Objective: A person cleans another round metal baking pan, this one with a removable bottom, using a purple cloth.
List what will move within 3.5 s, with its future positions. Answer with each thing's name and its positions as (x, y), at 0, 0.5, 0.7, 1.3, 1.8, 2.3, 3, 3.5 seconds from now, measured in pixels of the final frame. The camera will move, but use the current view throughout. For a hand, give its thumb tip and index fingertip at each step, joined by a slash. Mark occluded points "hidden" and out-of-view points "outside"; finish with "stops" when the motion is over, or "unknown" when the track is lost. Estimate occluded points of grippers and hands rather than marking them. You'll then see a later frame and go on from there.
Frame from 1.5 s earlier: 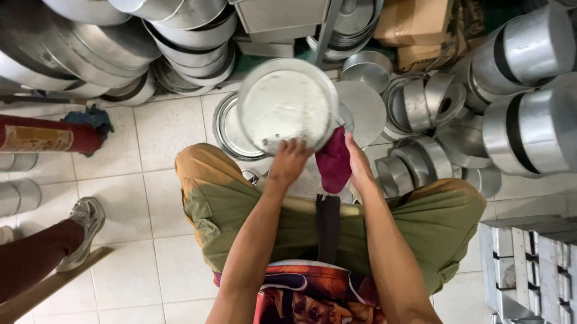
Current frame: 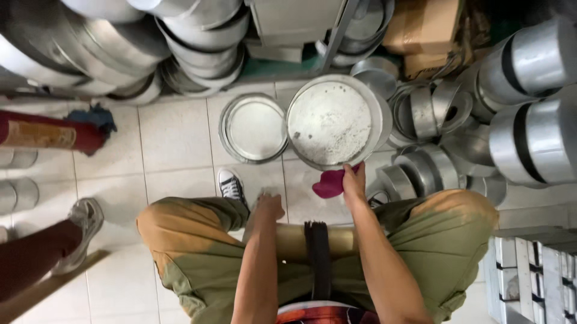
stained round metal baking pan: (334, 122) (347, 128) (348, 130) (334, 125) (321, 114) (293, 131) (288, 135) (285, 132)
purple cloth: (331, 183) (340, 188) (345, 187) (331, 182) (318, 171) (308, 178) (302, 183) (302, 180)
stack of nested round metal pans: (254, 128) (254, 128) (254, 128) (251, 125) (195, 126) (206, 125) (280, 128) (281, 125)
left hand: (282, 215)/(280, 203) (272, 181)/(267, 179) (246, 166)/(245, 175) (244, 164)/(234, 168) (198, 170)/(192, 174) (210, 170)/(208, 170) (249, 163)/(253, 167) (247, 159)/(242, 157)
right hand: (341, 167)/(357, 161) (350, 170)/(367, 167) (357, 168)/(374, 168) (340, 164)/(355, 161) (327, 155)/(346, 152) (313, 160)/(327, 152) (306, 156)/(319, 150) (305, 159)/(316, 155)

